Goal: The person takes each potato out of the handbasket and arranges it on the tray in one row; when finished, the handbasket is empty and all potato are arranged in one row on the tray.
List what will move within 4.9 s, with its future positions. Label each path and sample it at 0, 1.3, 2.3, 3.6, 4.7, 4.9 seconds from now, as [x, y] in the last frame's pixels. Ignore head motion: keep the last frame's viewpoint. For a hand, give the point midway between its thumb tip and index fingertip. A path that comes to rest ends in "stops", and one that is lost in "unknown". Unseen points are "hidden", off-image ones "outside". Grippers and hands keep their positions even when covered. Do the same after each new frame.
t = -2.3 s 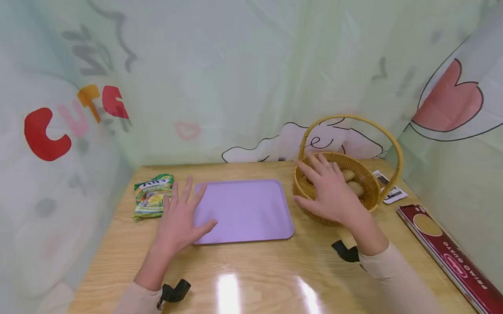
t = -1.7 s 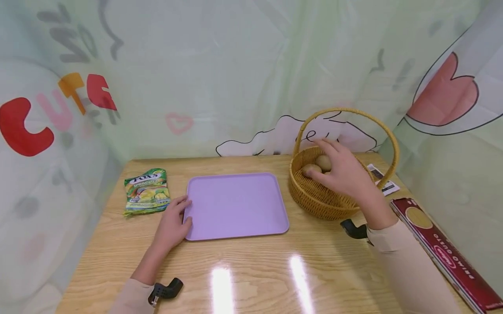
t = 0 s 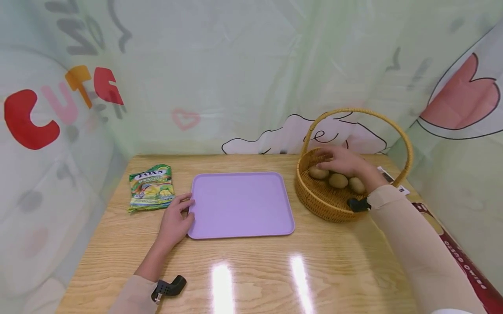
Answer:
brown potato: [318, 172] [316, 174] [303, 163] [240, 175] [202, 184] [200, 183]
right hand: [327, 160] [325, 173] [311, 161] [251, 174] [212, 179] [210, 177]

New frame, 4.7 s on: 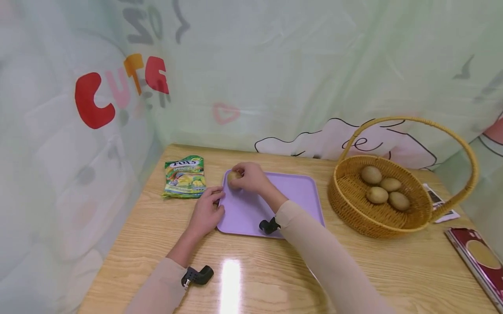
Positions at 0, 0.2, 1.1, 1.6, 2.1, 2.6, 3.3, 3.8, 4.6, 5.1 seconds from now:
right hand: [244, 176] [242, 174] [245, 171] [260, 165] [284, 163] [315, 160] [356, 159] [372, 157] [377, 170] [373, 172]

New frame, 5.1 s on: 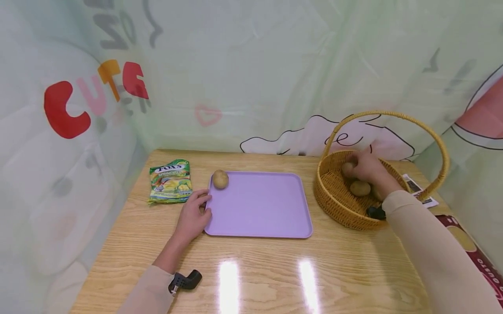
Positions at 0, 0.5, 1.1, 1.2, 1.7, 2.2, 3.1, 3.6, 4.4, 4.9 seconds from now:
brown potato: [349, 170] [350, 164] [340, 159] [336, 159] [317, 161] [293, 165] [263, 170] [244, 177] [238, 177] [238, 176]
right hand: [355, 167] [359, 161] [349, 156] [345, 157] [327, 159] [304, 162] [276, 166] [256, 172] [252, 171] [256, 169]

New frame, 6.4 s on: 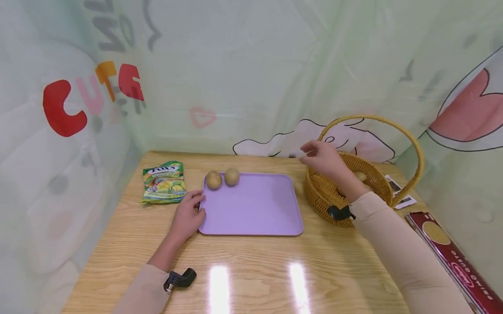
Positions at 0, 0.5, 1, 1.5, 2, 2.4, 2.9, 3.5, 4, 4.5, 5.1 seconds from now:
brown potato: [346, 188] [346, 188] [346, 188] [346, 188] [343, 187] [339, 185] [338, 185] [336, 179] [329, 170] [316, 167] [290, 171]
right hand: [312, 154] [334, 156] [348, 165] [352, 176] [351, 180] [349, 183] [346, 183] [344, 177] [338, 170] [325, 167] [299, 170]

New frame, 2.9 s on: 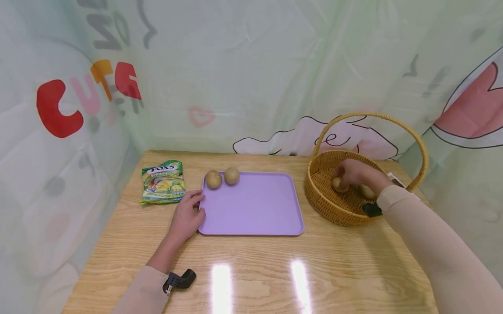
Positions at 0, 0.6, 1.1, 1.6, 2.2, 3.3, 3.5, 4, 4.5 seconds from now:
brown potato: [340, 184] [338, 177] [331, 169] [317, 166] [291, 170] [259, 180] [253, 180] [248, 178] [249, 179]
right hand: [348, 182] [346, 175] [340, 168] [326, 165] [299, 169] [269, 177] [263, 177] [259, 175] [260, 175]

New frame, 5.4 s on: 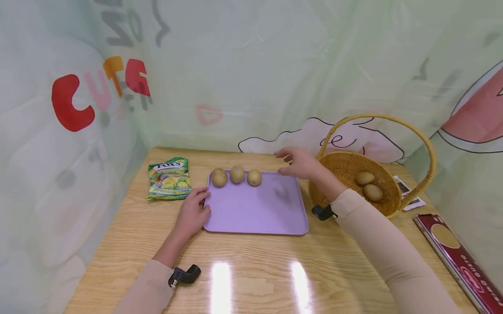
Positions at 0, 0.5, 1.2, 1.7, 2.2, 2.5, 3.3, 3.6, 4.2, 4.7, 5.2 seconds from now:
brown potato: [364, 178] [364, 178] [364, 178] [364, 178] [361, 178] [359, 179] [345, 179] [343, 175] [330, 169] [317, 167] [299, 171]
right hand: [289, 164] [310, 159] [342, 154] [362, 160] unknown

